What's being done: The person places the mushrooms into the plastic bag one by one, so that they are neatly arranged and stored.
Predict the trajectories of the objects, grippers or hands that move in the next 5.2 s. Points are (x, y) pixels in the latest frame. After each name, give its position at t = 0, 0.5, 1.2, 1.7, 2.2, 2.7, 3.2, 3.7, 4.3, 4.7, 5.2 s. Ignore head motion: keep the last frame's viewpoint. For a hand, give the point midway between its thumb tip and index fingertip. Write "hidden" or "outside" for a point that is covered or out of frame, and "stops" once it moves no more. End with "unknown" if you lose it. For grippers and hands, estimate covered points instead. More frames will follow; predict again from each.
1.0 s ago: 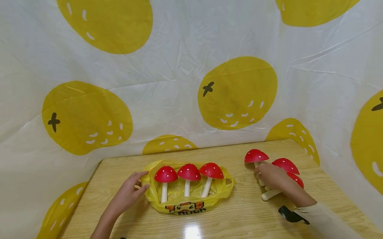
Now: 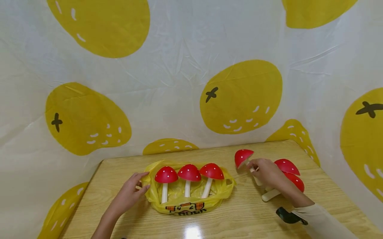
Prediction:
red-capped toy mushroom: (245, 160) (238, 152) (217, 148) (197, 153) (178, 163) (164, 175) (164, 177) (162, 181) (161, 182) (158, 184) (158, 184)
right hand: (254, 172) (244, 164) (221, 162) (201, 168) (184, 175) (172, 185) (168, 193) (166, 196) (168, 195) (169, 195) (170, 198)

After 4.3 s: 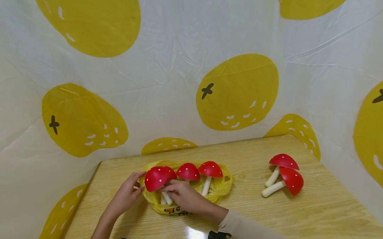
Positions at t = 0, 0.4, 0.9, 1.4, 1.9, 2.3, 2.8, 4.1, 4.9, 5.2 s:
red-capped toy mushroom: (159, 181) (156, 183) (156, 184) (157, 185) (155, 188) stops
right hand: (166, 194) (167, 194) (168, 198) (166, 201) (167, 202) (167, 203) (176, 198) (233, 180) (259, 188) (265, 192)

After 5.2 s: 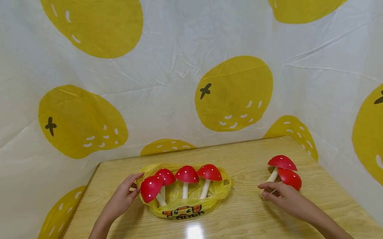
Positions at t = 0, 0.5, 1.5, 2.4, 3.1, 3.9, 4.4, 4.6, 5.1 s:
red-capped toy mushroom: (289, 181) (288, 181) (287, 178) (266, 162) (259, 158) (261, 154) (262, 151) (261, 150) (250, 148)
right hand: (264, 193) (270, 196) (279, 186) (267, 176) (263, 171) (264, 166) (266, 161) (265, 161) (258, 160)

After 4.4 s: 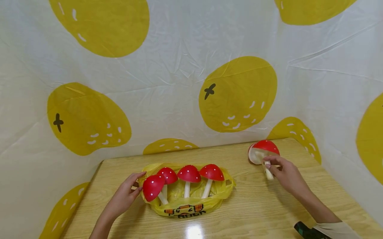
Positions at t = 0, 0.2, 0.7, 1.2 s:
red-capped toy mushroom: (265, 152) (264, 150) (253, 149) (234, 151)
right hand: (269, 162) (268, 162) (260, 161) (242, 161)

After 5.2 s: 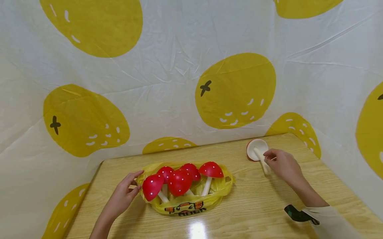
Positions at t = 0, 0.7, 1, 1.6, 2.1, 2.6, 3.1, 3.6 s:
red-capped toy mushroom: (258, 152) (258, 152) (257, 153) (255, 153) (247, 151) (239, 144) (230, 143) (215, 148)
right hand: (269, 159) (271, 164) (270, 166) (266, 169) (260, 163) (249, 160) (238, 158) (226, 161)

